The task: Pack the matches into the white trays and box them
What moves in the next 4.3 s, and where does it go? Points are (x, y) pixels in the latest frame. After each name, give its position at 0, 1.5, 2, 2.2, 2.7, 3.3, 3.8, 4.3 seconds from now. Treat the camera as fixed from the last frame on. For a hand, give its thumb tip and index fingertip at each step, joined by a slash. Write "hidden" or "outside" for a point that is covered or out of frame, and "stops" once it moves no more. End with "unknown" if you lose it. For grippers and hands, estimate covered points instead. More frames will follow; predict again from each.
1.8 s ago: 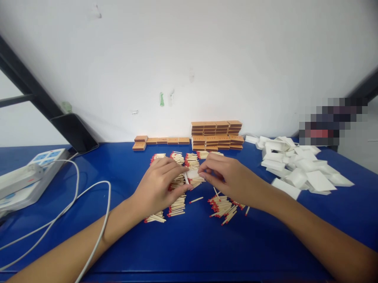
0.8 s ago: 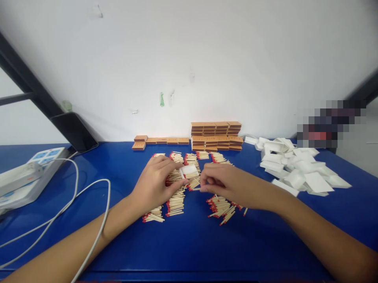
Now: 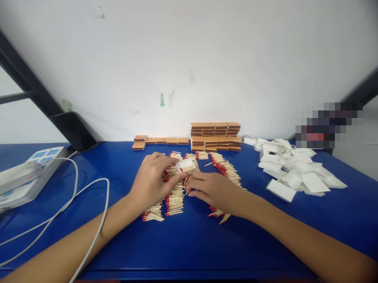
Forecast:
white matchbox tray: (186, 166) (189, 169) (190, 174) (191, 171) (188, 165) (189, 166) (190, 171) (190, 172)
red-tipped wooden match: (209, 164) hidden hidden hidden (207, 165) (204, 163) (193, 167) hidden
left hand: (184, 173)/(179, 162) (188, 178)/(184, 164) (190, 183)/(190, 170) (189, 180)/(187, 166) (185, 174)/(182, 161) (186, 175)/(182, 162) (189, 179)/(187, 165) (190, 181)/(189, 166)
right hand: (190, 192)/(188, 194) (198, 164)/(201, 167) (194, 174)/(197, 177) (202, 161)/(203, 165) (207, 162)/(209, 167) (205, 160)/(208, 163) (197, 165)/(199, 170) (194, 169)/(195, 173)

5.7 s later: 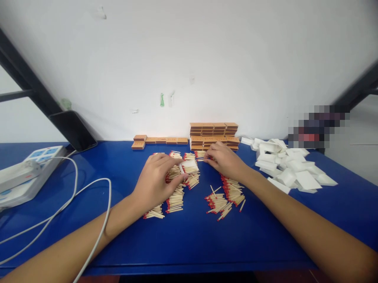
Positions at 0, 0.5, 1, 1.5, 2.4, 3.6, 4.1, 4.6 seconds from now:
red-tipped wooden match: (202, 160) (193, 161) hidden hidden hidden hidden hidden hidden
red-tipped wooden match: hidden hidden hidden (201, 160) (190, 165) hidden hidden hidden
red-tipped wooden match: hidden hidden hidden hidden hidden (201, 159) (190, 164) hidden
right hand: (205, 159)/(206, 161) (201, 159)/(201, 163) (205, 156)/(202, 157) (204, 159)/(202, 161) (195, 162)/(197, 167) (205, 157)/(206, 161) (192, 164)/(193, 170) (204, 156)/(203, 160)

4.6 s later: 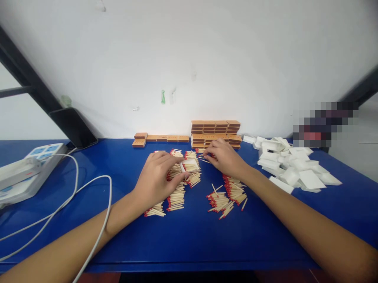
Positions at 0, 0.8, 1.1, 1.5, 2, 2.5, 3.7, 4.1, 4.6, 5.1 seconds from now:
red-tipped wooden match: (204, 160) (202, 162) (203, 156) (193, 160) hidden hidden hidden hidden hidden hidden
right hand: (205, 155)/(205, 158) (204, 162)/(206, 163) (207, 154)/(209, 158) (198, 159)/(197, 162) (206, 157)/(203, 155) (205, 157)/(206, 161) (205, 156)/(204, 157) (206, 157)/(207, 160) stops

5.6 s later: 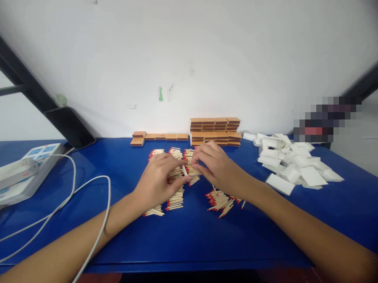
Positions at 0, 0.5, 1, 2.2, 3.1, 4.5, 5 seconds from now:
right hand: (193, 164)/(194, 168) (205, 155)/(206, 154) (204, 153)/(206, 156) (207, 151)/(201, 149) (205, 154)/(206, 156) (205, 154)/(201, 152) (205, 154)/(202, 153)

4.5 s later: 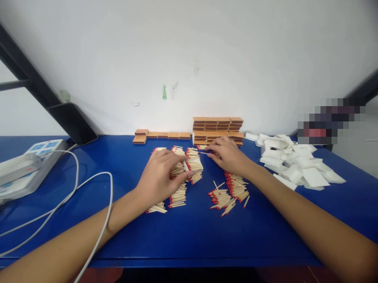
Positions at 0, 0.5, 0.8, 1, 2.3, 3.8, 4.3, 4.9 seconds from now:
red-tipped wooden match: hidden hidden hidden hidden (204, 155) (196, 163) hidden hidden
right hand: (208, 153)/(203, 151) (207, 153)/(204, 152) (207, 154)/(208, 156) (207, 152)/(208, 155) (207, 154)/(209, 156) (198, 165)/(202, 167) (207, 151)/(203, 150) (205, 151)/(204, 152)

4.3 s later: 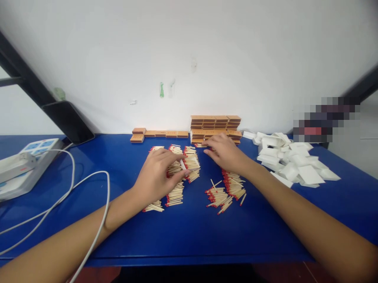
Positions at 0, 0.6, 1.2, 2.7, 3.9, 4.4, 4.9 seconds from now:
white matchbox tray: (190, 163) (190, 163) (189, 163) (192, 166) (186, 158) (185, 156) (178, 150)
red-tipped wooden match: hidden (201, 154) (206, 151) (195, 163) hidden hidden hidden
left hand: (191, 172)/(188, 159) (190, 172)/(186, 158) (190, 171)/(186, 159) (193, 175)/(190, 161) (183, 165)/(179, 154) (182, 163)/(178, 153) (176, 155)/(172, 148)
right hand: (204, 149)/(201, 148) (202, 150)/(202, 150) (207, 148)/(210, 153) (196, 164)/(200, 167) (200, 131)/(200, 132) (198, 133)/(192, 133) (198, 134)/(191, 135)

